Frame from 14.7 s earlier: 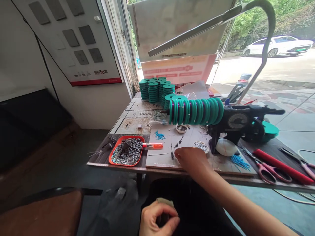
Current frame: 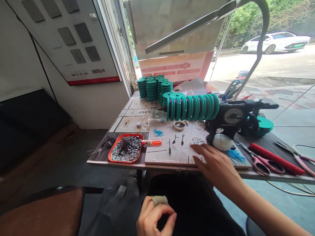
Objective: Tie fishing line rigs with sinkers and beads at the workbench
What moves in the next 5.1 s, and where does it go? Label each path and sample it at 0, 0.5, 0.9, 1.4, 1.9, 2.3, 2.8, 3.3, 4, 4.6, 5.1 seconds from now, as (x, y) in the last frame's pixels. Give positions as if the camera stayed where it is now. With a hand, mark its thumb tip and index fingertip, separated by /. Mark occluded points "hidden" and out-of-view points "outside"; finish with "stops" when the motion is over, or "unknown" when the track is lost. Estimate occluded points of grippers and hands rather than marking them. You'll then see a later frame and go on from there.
small blue tube sleeve: hidden hidden hidden (167, 209) (171, 207) (172, 206) (173, 208) hidden hidden hidden hidden
right hand: (197, 154)/(192, 148) outside/(168, 199) (185, 219)/(167, 197) (180, 215)/(179, 220) (176, 213)/(172, 213) (176, 206)/(175, 215) (176, 206)/(175, 215) (177, 215)/(174, 219) (181, 211)/(171, 185) (179, 213)/(173, 207) (183, 213)/(180, 217)

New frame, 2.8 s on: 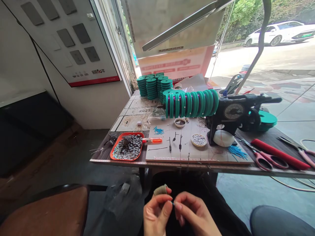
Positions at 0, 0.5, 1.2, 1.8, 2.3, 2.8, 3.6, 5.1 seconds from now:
left hand: (172, 202)/(169, 200) (171, 205)/(171, 207) (172, 205)/(171, 205) (171, 207)/(172, 209) (172, 209)/(173, 209) (170, 208)/(174, 209) (169, 207)/(172, 212) (168, 208)/(172, 212)
right hand: (175, 202)/(175, 210) (177, 210)/(174, 214) (181, 206)/(172, 181) (179, 208)/(173, 203) (183, 209)/(180, 213) (183, 207)/(180, 212) (183, 208)/(180, 216) (182, 208)/(179, 215)

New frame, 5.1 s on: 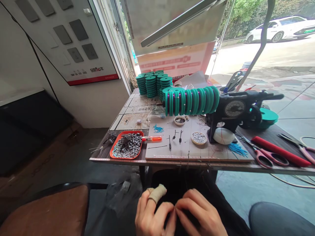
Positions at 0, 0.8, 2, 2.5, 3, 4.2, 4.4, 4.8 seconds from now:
right hand: (182, 206)/(179, 213) (182, 206)/(180, 212) (181, 211)/(179, 217) (183, 206)/(182, 214) (179, 207)/(176, 213) (180, 211)/(180, 221) stops

